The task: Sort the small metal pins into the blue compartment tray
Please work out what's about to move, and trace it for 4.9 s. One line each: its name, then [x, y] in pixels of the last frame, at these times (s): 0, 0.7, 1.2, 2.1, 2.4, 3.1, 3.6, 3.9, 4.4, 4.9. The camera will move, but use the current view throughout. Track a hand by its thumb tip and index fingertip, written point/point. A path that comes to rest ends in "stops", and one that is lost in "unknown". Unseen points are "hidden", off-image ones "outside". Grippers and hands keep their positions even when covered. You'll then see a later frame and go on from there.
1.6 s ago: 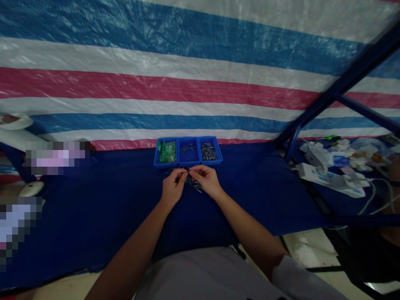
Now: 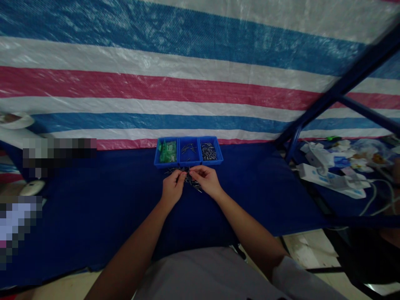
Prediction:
small metal pin: [188, 171] [188, 170] [188, 171] [188, 172] [188, 172] [188, 173] [189, 171] [191, 171] [188, 171] [205, 157]
left hand: [184, 173]/[185, 179] [186, 174]/[186, 171] [185, 173]/[185, 179] [186, 173]/[186, 178] [186, 174]/[183, 185] [186, 174]/[186, 181] [187, 175]/[188, 173] [190, 177]/[191, 170] [186, 174]/[187, 173] [183, 173]/[187, 175]
right hand: [189, 173]/[189, 171] [190, 172]/[190, 171] [189, 173]/[189, 171] [189, 174]/[188, 172] [188, 175]/[187, 174] [188, 177]/[187, 176] [189, 175]/[188, 174] [191, 172]/[191, 171] [190, 173]/[190, 172] [208, 157]/[208, 156]

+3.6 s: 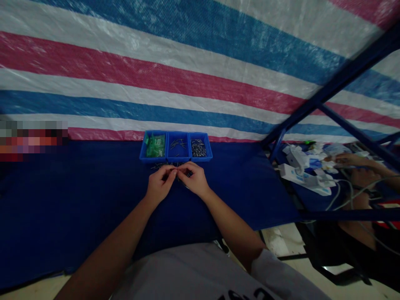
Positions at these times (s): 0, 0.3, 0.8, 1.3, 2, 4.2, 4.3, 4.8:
small metal pin: [177, 167] [179, 168] [176, 168] [195, 153] hidden hidden hidden hidden
left hand: [175, 172]/[176, 169] [178, 173]/[179, 166] [174, 170]/[175, 169] [170, 169]/[175, 171] [174, 171]/[176, 169] [187, 186]/[190, 179] [187, 185]/[190, 179] [186, 184]/[189, 176]
right hand: [177, 171]/[176, 171] [180, 168]/[180, 167] [178, 169]/[178, 169] [198, 154]/[197, 152] [201, 155]/[198, 154] unknown

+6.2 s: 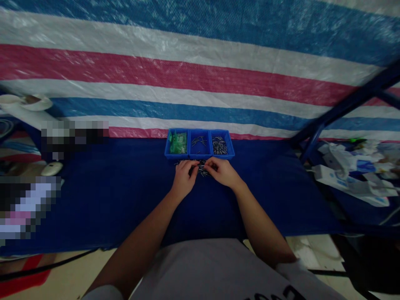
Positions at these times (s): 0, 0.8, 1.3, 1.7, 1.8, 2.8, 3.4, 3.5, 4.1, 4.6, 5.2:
left hand: [197, 167]/[199, 164] [194, 165]/[198, 162] [193, 164]/[198, 161] [193, 164]/[194, 158] stops
right hand: [205, 167]/[205, 167] [202, 166]/[201, 164] [202, 164]/[199, 163] [203, 163]/[200, 162] [202, 163]/[200, 162] [201, 165]/[198, 162] [201, 164]/[199, 162] [201, 164]/[199, 162] [200, 163]/[198, 161] [202, 162]/[200, 161] [199, 166]/[197, 164]

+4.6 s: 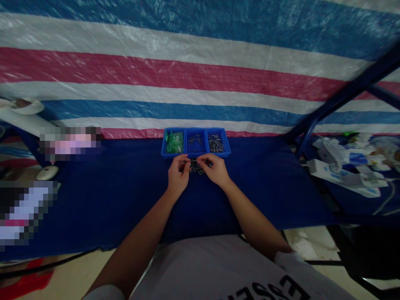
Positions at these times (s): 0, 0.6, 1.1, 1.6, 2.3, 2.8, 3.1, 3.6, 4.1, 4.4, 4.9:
right hand: [198, 161]/[197, 160] [195, 165]/[193, 163] [195, 165]/[192, 163] [194, 166]/[191, 163] [194, 166]/[191, 163] [194, 165]/[191, 164] [193, 167]/[191, 166] [195, 165]/[193, 163] stops

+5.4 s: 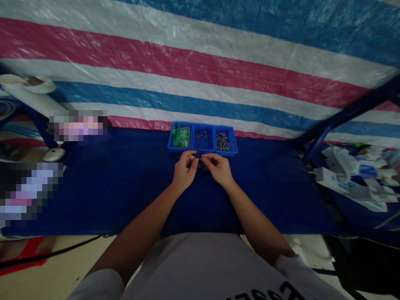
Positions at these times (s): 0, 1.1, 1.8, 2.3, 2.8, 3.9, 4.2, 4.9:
small metal pin: [199, 157] [199, 157] [200, 157] [216, 146] hidden hidden hidden hidden
left hand: [197, 160]/[196, 153] [196, 158]/[196, 164] [197, 159]/[196, 162] [193, 157]/[197, 162] [189, 154]/[193, 157] [190, 156]/[194, 158] [190, 155]/[194, 158] [195, 158]/[196, 159]
right hand: [202, 159]/[201, 157] [201, 159]/[200, 157] [202, 159]/[201, 157] [217, 149]/[216, 145] [205, 162]/[201, 161] [206, 171]/[197, 166] [205, 170]/[197, 165] [205, 165]/[201, 157]

